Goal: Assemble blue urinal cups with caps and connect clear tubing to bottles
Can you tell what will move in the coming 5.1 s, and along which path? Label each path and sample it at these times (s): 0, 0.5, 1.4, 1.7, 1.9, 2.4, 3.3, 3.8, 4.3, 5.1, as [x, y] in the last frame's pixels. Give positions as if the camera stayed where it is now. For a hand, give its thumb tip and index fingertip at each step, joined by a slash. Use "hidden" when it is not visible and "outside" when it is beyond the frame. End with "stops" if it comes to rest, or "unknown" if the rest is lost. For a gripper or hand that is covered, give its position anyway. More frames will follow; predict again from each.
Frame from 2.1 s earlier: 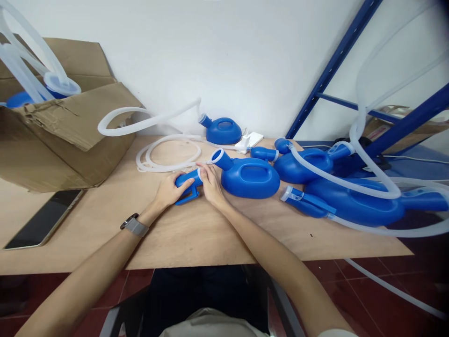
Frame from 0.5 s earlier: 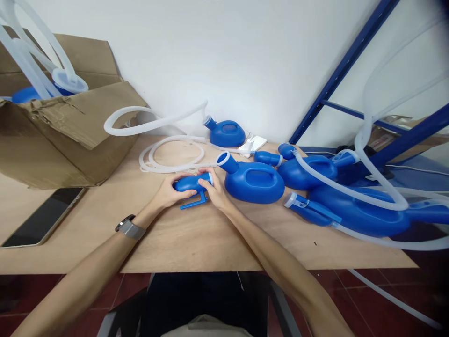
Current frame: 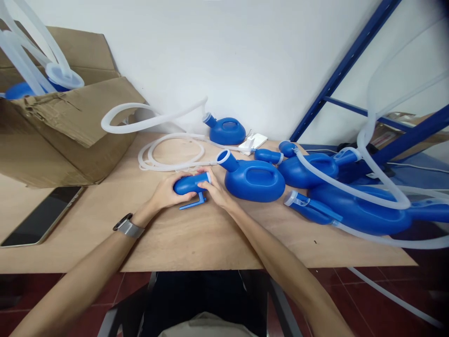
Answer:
blue urinal cup with handle: [191, 185] [166, 180] [166, 173] [178, 179] [178, 179] [189, 188] [193, 188] [191, 189] [189, 186] [185, 181]
translucent cap with tether: hidden hidden [190, 171] [194, 171] [194, 174] [206, 182] [214, 186] [212, 185] [191, 155] [186, 173]
left hand: [196, 192]/[192, 176] [171, 175]/[167, 177] [169, 172]/[168, 168] [178, 177]/[178, 171] [179, 178]/[179, 170] [193, 196]/[191, 176] [196, 200]/[187, 176] [196, 199]/[186, 176] unknown
right hand: [197, 182]/[196, 171] [197, 183]/[196, 168] [202, 168]/[198, 166] [199, 165]/[195, 162] [206, 165]/[205, 157] [209, 173]/[205, 172] [196, 191]/[206, 172] [198, 189]/[200, 171] [198, 179]/[198, 168] [183, 195]/[193, 188]

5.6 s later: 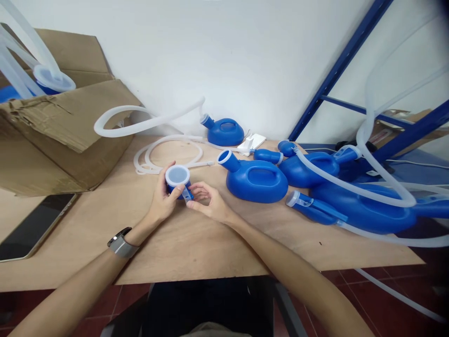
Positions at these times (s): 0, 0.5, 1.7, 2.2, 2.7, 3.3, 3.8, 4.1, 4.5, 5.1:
blue urinal cup with handle: [177, 183] [180, 185] [177, 184] [178, 183] [178, 183] [162, 166] [161, 165] [168, 166] [169, 172] [166, 173]
translucent cap with tether: [177, 175] [180, 177] [175, 177] [177, 176] [173, 176] [139, 168] [139, 169] [146, 170] [147, 173] [143, 173]
coiled clear tube with lid: [168, 154] [168, 154] [168, 154] [168, 154] [168, 154] [168, 154] [162, 152] [185, 130] [177, 125] [189, 128]
left hand: [182, 184]/[175, 163] [192, 196]/[173, 162] [191, 189]/[169, 168] [190, 187]/[171, 165] unknown
right hand: [185, 205]/[188, 190] [189, 196]/[190, 191] [192, 195]/[187, 190] [193, 194]/[193, 181] [198, 184]/[197, 175] [203, 175]/[211, 158] [194, 173]/[194, 172] [201, 159]/[200, 165] [202, 156]/[199, 164] [196, 160]/[200, 163]

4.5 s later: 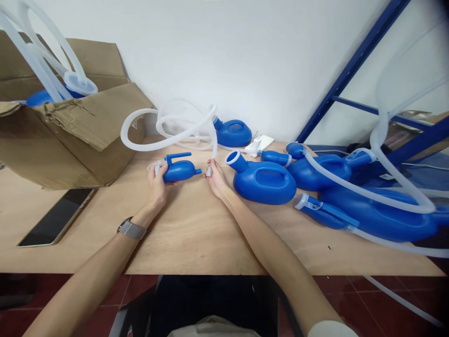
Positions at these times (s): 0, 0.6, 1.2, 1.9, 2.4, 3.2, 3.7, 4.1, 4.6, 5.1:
blue urinal cup with handle: [179, 171] [176, 172] [180, 173] [178, 172] [174, 171] [181, 177] [181, 173] [166, 165] [170, 167] [170, 167]
translucent cap with tether: [159, 171] [155, 171] [161, 177] [158, 173] [153, 171] [158, 180] [160, 176] [143, 171] [148, 170] [147, 170]
coiled clear tube with lid: [188, 126] [203, 129] [207, 130] [203, 133] [205, 133] [204, 132] [200, 137] stops
left hand: [166, 162]/[165, 165] [162, 165]/[160, 168] [187, 177]/[164, 168] [182, 173]/[163, 167] [171, 163]/[162, 166] [177, 170]/[166, 173] [176, 167]/[165, 169] [158, 159]/[151, 164] [163, 160]/[155, 165] [163, 159]/[155, 165]
right hand: [210, 156]/[207, 164] [205, 160]/[208, 163] [203, 164]/[208, 165] [198, 167]/[203, 168] [208, 162]/[211, 163] [216, 159]/[217, 171] [208, 154]/[210, 164] [198, 163]/[196, 159] [199, 159]/[197, 167] [194, 163]/[191, 172]

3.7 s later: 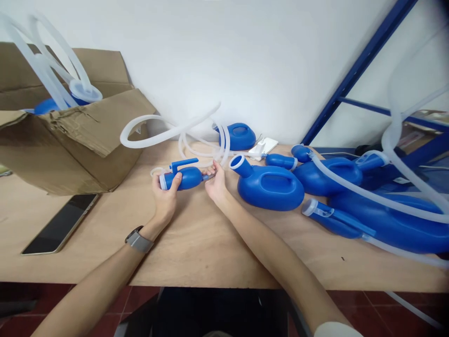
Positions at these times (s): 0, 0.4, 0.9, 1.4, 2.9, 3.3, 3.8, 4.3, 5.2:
blue urinal cup with handle: [184, 179] [169, 171] [173, 173] stops
translucent cap with tether: [163, 182] [146, 177] [151, 176] [151, 176] stops
left hand: [179, 173]/[168, 175] [161, 164]/[154, 169] [166, 166]/[158, 170] [166, 165]/[158, 170] [168, 166]/[158, 171] stops
right hand: [212, 159]/[214, 169] [202, 168]/[199, 164] [203, 164]/[200, 172] [197, 168]/[194, 177] [195, 174]/[199, 184] stops

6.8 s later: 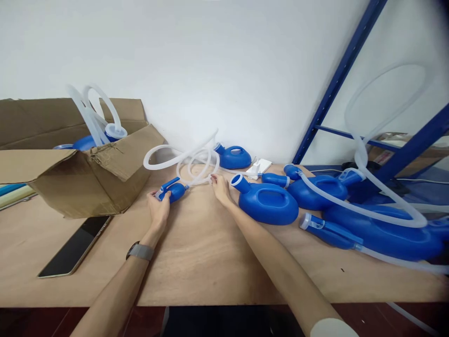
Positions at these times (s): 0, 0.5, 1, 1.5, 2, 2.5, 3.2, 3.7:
blue urinal cup with handle: [172, 192] [161, 191] stops
coiled clear tube with lid: [198, 168] [194, 174] [215, 174] [207, 174] [205, 168] [205, 170] [203, 168] [207, 170]
left hand: [169, 190]/[157, 191] [188, 195]/[189, 181] [211, 183]/[214, 171] [212, 181]/[222, 174] [221, 176]/[222, 177] [222, 175]/[225, 178] [224, 175]/[226, 177] [247, 177]/[240, 184]
right hand: [212, 179]/[209, 173] [198, 168]/[190, 168] [239, 162]/[234, 154] [252, 192]/[250, 183] stops

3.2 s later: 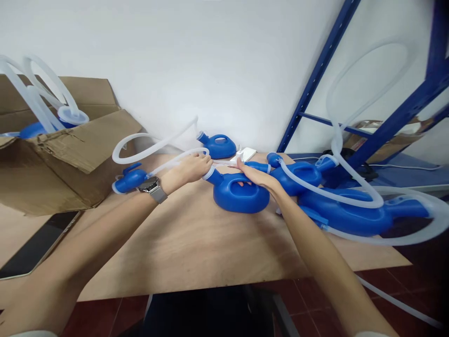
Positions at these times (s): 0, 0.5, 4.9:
coiled clear tube with lid: [179, 157] [180, 159] [195, 168]
left hand: [202, 165]/[205, 167] [223, 166]/[218, 173] unknown

